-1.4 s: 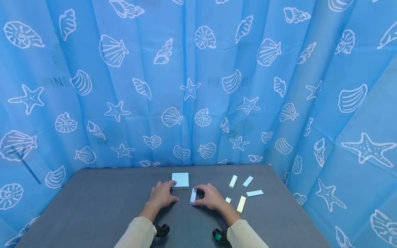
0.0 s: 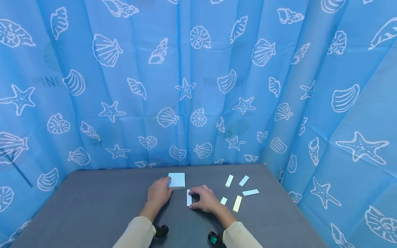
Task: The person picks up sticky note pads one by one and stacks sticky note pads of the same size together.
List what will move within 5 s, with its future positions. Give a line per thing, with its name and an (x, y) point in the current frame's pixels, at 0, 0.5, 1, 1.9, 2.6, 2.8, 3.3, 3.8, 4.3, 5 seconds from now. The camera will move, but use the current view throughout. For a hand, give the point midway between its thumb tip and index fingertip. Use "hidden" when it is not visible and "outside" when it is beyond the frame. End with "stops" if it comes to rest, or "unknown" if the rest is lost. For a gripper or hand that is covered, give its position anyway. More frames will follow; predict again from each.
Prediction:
narrow pale green sticky note pad: (223, 202) (223, 202) (223, 202) (223, 202) (221, 206) (220, 206) (219, 200) (215, 196) stops
left hand: (176, 184) (181, 195) (192, 202) stops
right hand: (192, 200) (192, 201) (193, 201) (200, 204) (220, 208) (222, 208) (221, 203) (217, 198) stops

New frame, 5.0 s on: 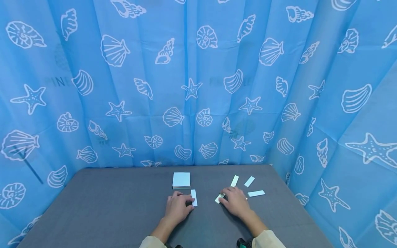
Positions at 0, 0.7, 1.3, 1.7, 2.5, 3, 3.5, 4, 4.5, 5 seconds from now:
narrow pale green sticky note pad: (220, 197) (221, 196) (217, 194) (209, 194) (197, 192) (195, 194) stops
right hand: (223, 196) (227, 194) (220, 190) (214, 189) (202, 189) (200, 190) (199, 191) (199, 192) (200, 192) (203, 191)

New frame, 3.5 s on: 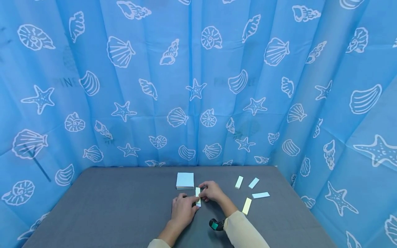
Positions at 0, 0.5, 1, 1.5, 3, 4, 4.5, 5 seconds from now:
narrow yellow sticky note pad: (247, 206) (247, 206) (247, 206) (247, 206) (246, 205) (241, 200) (238, 197) (238, 196)
right hand: (203, 192) (203, 193) (203, 192) (206, 192) (245, 201) (242, 203) (240, 198) (241, 198)

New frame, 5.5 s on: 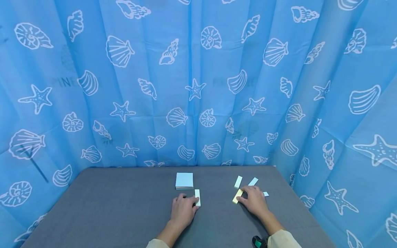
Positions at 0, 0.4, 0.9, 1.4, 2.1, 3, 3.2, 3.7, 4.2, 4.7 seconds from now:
narrow yellow sticky note pad: (238, 196) (238, 196) (235, 195) (229, 194) (205, 194) (200, 190) (199, 192) (198, 197) stops
right hand: (243, 193) (244, 194) (241, 192) (233, 190) (210, 190) (205, 187) (204, 188) (201, 191) stops

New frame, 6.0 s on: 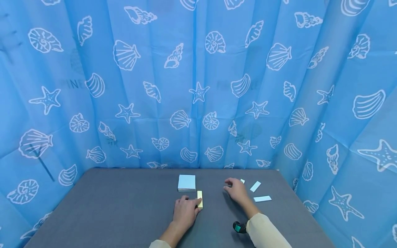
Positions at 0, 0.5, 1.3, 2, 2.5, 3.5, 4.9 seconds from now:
narrow pale green sticky note pad: (243, 182) (240, 187) (239, 187) (237, 191) (237, 191) (237, 191) (232, 187)
right hand: (228, 185) (239, 187) (239, 191) (239, 195) (239, 196) (241, 189) (236, 185)

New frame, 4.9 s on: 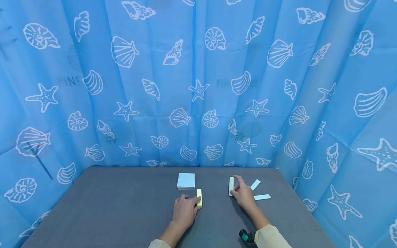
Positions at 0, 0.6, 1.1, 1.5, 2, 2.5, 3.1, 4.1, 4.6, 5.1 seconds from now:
narrow pale green sticky note pad: (231, 186) (213, 189) (204, 194) (202, 194) (200, 196) stops
right hand: (236, 184) (218, 186) (209, 191) (207, 193) (205, 195) (204, 195) (215, 192) (244, 188) (261, 195) (265, 199)

